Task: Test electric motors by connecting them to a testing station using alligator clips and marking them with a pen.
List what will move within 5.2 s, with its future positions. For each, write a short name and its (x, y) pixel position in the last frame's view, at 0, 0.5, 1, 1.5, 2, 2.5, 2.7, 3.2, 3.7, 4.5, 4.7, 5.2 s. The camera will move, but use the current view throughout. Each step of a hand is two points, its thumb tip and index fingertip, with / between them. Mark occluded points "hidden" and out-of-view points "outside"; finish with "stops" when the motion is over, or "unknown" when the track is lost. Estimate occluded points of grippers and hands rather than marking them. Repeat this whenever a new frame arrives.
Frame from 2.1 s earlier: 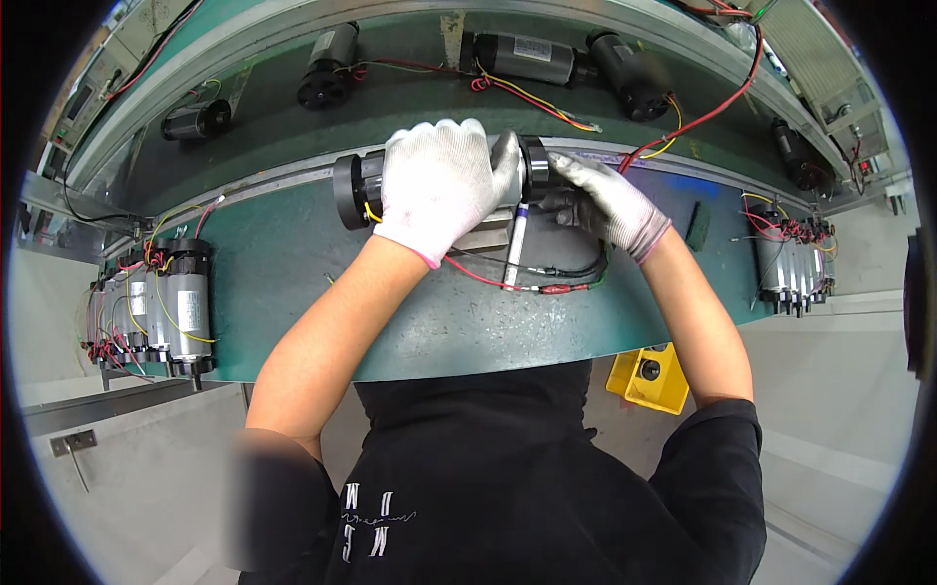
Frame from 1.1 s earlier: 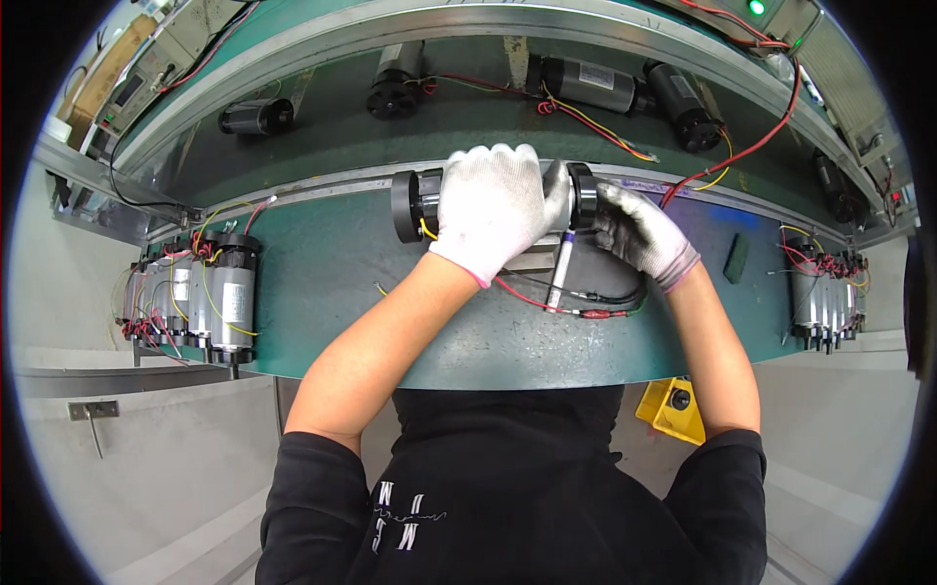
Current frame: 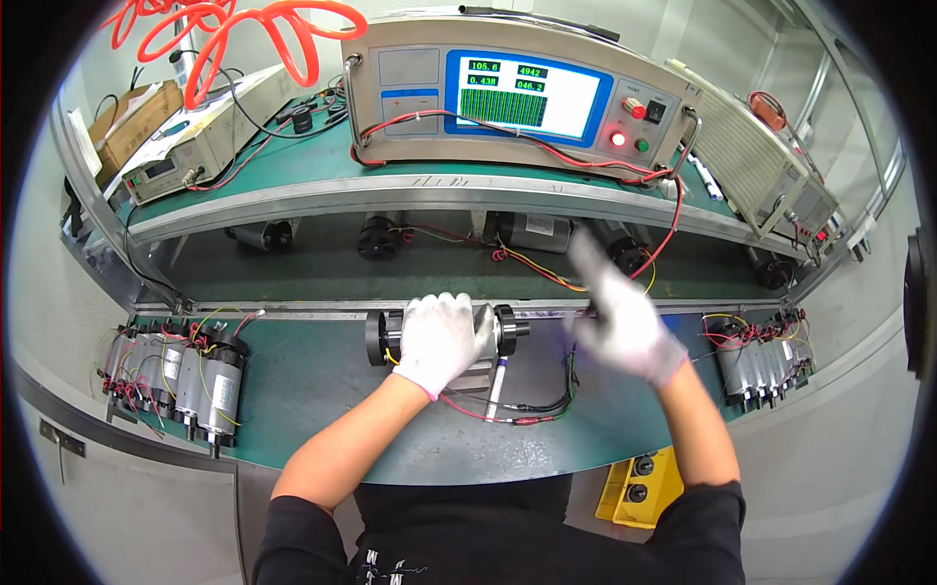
white marker pen: (496, 389) (496, 389) (496, 389) (500, 395) (487, 344) (325, 322) (332, 321) (331, 313) (301, 361) (565, 409) (570, 417) (566, 419)
white marker cap: (505, 356) (505, 356) hidden hidden hidden (407, 393) (399, 390) (391, 390) (344, 384) (546, 379) stops
red and black alligator clip leads: (527, 415) (554, 433) (608, 394) stops
left hand: (488, 312)/(460, 317) (474, 438)/(500, 417) (504, 356)/(494, 312) (506, 344)/(503, 304) (429, 390)/(429, 373) (401, 405)/(398, 398) (395, 403)/(392, 398) (393, 407)/(390, 398) (365, 406)/(360, 390) (507, 355)/(498, 311) (506, 352)/(510, 301) (494, 349)/(509, 299)
right hand: (583, 321)/(581, 255) (572, 435)/(569, 416) (521, 322)/(517, 311) (503, 380)/(515, 339) (547, 313)/(525, 336) (372, 329)/(370, 320) (379, 327)/(377, 317) (376, 323)/(379, 316) (327, 378)/(348, 346) (555, 399)/(554, 384) (554, 407)/(550, 390) (550, 409)/(549, 390)

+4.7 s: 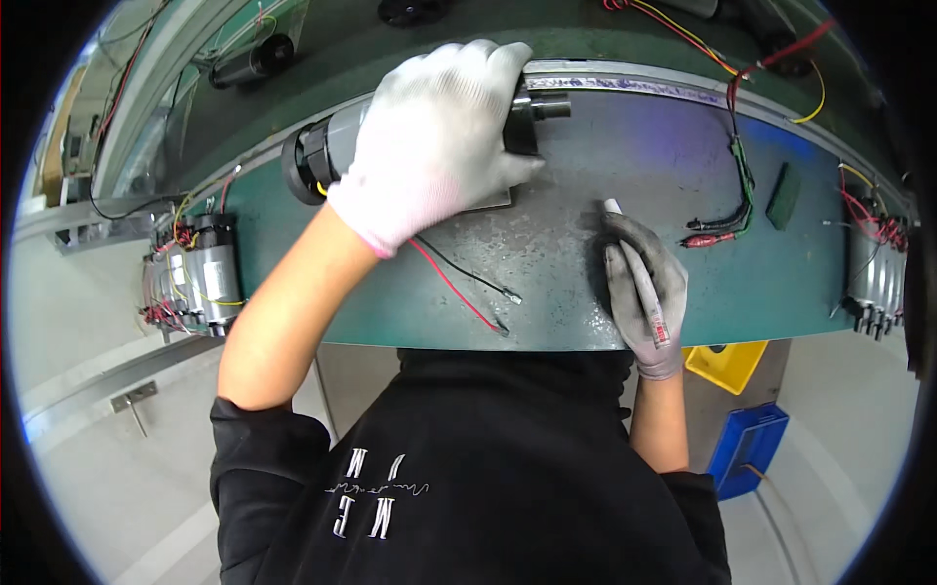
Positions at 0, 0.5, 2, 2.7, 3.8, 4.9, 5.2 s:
grey cylindrical electric motor: (413, 137) (414, 143) (330, 27) (388, 0) stops
grey cylindrical electric motor: hidden hidden outside (820, 139) (381, 564) (411, 140) (411, 140)
white marker pen: (638, 278) (633, 280) (529, 188) stops
white marker cap: (612, 208) (608, 211) (550, 144) stops
red and black alligator clip leads: (709, 234) (709, 234) (709, 234) (709, 234) (709, 234) (709, 234) (673, 260)
left hand: (525, 157)/(525, 67) (503, 153)/(517, 62) outside (423, 344)/(407, 304) (288, 536)/(245, 496) (399, 282)/(443, 262) (522, 313)/(554, 304)
right hand: (616, 251)/(613, 223) (611, 253)/(610, 221) (738, 13)/outside (817, 137)/(798, 132) (633, 574)/(751, 516) (498, 328)/(489, 308) (689, 279)/(681, 242)

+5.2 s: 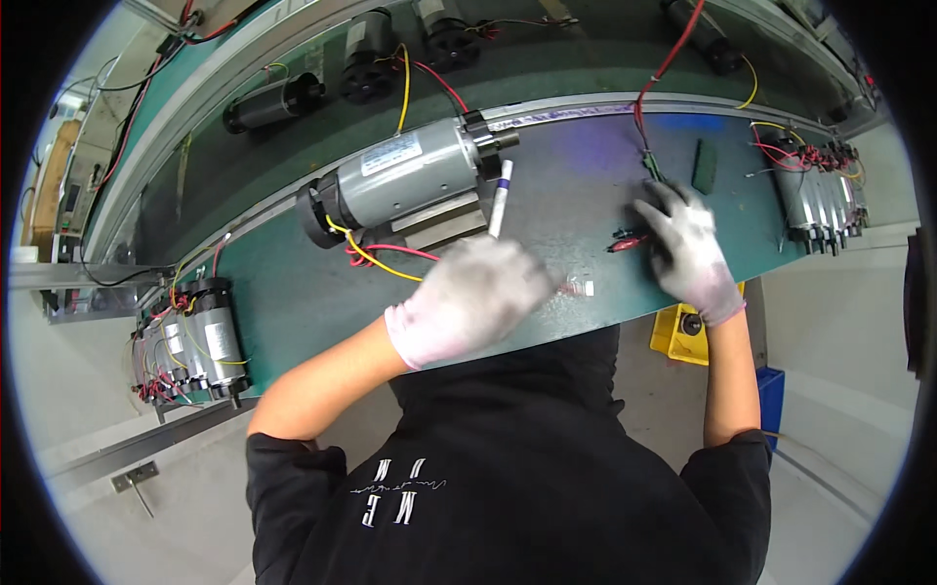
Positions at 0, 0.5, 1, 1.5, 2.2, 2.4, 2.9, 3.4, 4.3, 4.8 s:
red and black alligator clip leads: (630, 240) (614, 214) (582, 238) (587, 249) (604, 230) (600, 227) (586, 223) (585, 221) (561, 250) (561, 250)
left hand: (518, 302)/(542, 287) (495, 241)/(498, 244) (472, 255)/(483, 263) (467, 268)/(476, 270) (471, 268)/(478, 272) (473, 260)/(480, 265) (501, 264)/(498, 256) (505, 261)/(497, 248) (455, 114)/(449, 98) (441, 125)/(408, 146)
right hand: (646, 247)/(631, 218) (618, 247)/(607, 203) (588, 259)/(574, 209) (589, 262)/(571, 214) (586, 258)/(575, 203) (591, 252)/(581, 196) (592, 248)/(582, 205) (593, 239)/(591, 207) (596, 97)/(600, 17) unknown

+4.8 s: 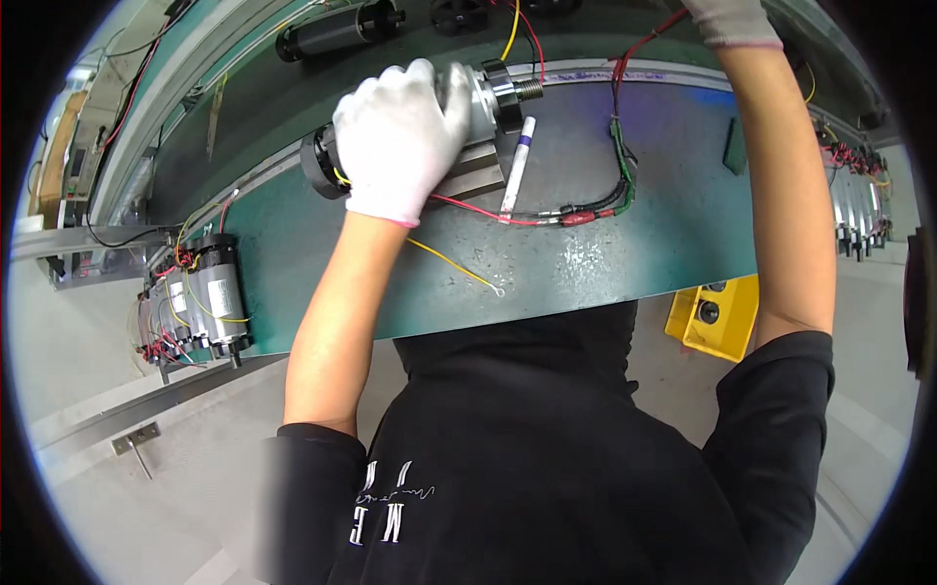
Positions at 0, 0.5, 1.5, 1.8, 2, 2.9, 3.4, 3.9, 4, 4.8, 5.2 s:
white marker pen: (517, 170) (517, 170) (517, 170) (517, 170) (517, 170) (517, 170) (517, 170) (517, 170) (517, 170) (587, 119) (231, 177)
white marker cap: (529, 127) (529, 127) (529, 127) (529, 127) (529, 127) (529, 127) (529, 127) hidden hidden hidden (372, 255)
red and black alligator clip leads: (580, 215) (580, 215) (580, 215) (580, 215) (580, 215) (590, 228) (691, 165) stops
left hand: (458, 75)/(423, 96) (466, 72)/(435, 96) (468, 72)/(435, 91) (472, 72)/(434, 84) (477, 89)/(438, 100) (477, 91)/(445, 89) (517, 166)/(523, 108) (513, 137)/(483, 71) (512, 136)/(479, 75) (513, 174)/(511, 106) (377, 266)/(370, 256)

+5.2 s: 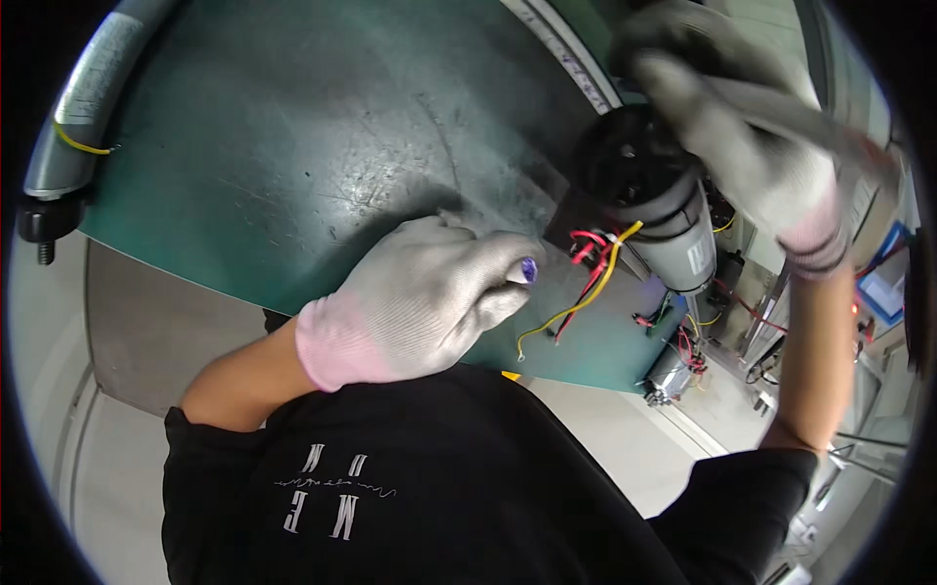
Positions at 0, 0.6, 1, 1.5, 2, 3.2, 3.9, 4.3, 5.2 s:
grey cylindrical electric motor: (659, 205) (659, 205) (659, 205) (659, 205) (684, 235) (664, 274) hidden outside outside
grey cylindrical electric motor: (772, 112) (772, 112) (772, 112) (772, 112) (772, 112) (772, 112) (772, 112) (696, 76) (704, 468)
white marker pen: (783, 114) (581, 48) (697, 244) (733, 433) (638, 353) (627, 347) (636, 292) stops
white marker cap: (523, 271) (517, 279) (576, 249) (663, 419) (650, 312) (629, 301) (656, 271) stops
left hand: (526, 297)/(520, 270) (500, 327)/(480, 295) (552, 304)/(530, 258) (619, 437)/(628, 407) (668, 270)/(708, 230) outside/(682, 95) unknown
right hand: (664, 85)/(645, 37) (616, 252)/(629, 225) (860, 284)/(844, 230) (656, 455)/(683, 411) (625, 328)/(641, 314) (619, 324)/(627, 307) (708, 254)/(737, 240) (720, 121)/(706, 128) (674, 402)/(716, 396)

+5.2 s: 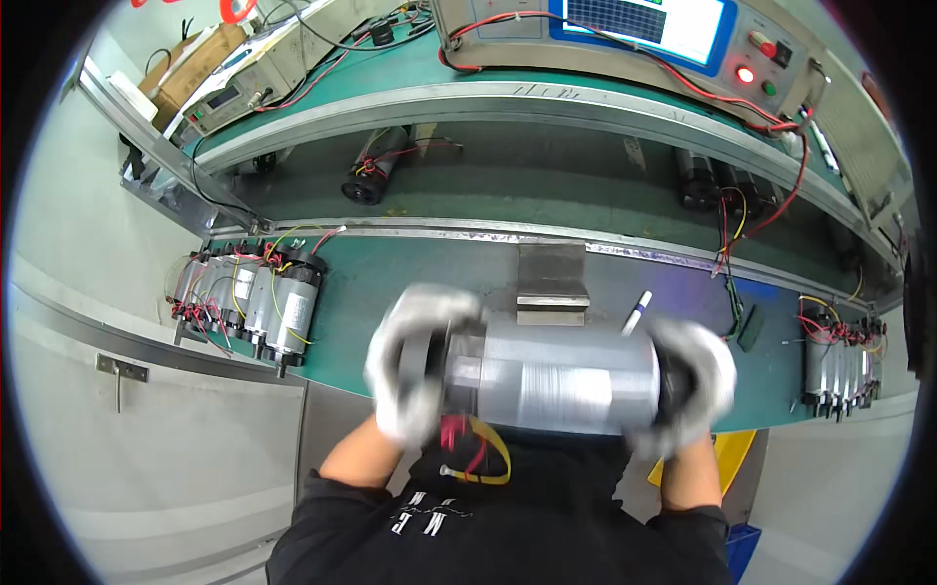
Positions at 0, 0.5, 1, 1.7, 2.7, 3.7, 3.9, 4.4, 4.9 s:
grey cylindrical electric motor: (549, 380) (551, 262) (540, 267) (540, 267) (540, 267) (543, 268) (540, 259) (533, 264) (538, 267)
red and black alligator clip leads: (709, 336) (709, 336) (709, 336) (665, 344) (636, 374) (631, 356) (622, 359) stops
left hand: (440, 360)/(453, 304) (487, 270)/(496, 242) (559, 399)/(571, 387) (590, 334)/(595, 327) (583, 348)/(584, 356) (621, 260)/(610, 232) (600, 244)/(604, 218) (581, 238)/(558, 241) (589, 242)/(561, 247)
right hand: (641, 373)/(649, 333) (538, 326)/(532, 321) (604, 420)/(599, 392) (666, 360)/(668, 327) (654, 379)/(651, 341) (650, 364)/(641, 331) (668, 331)/(666, 295) (718, 138)/(747, 91) (629, 257)/(618, 255)

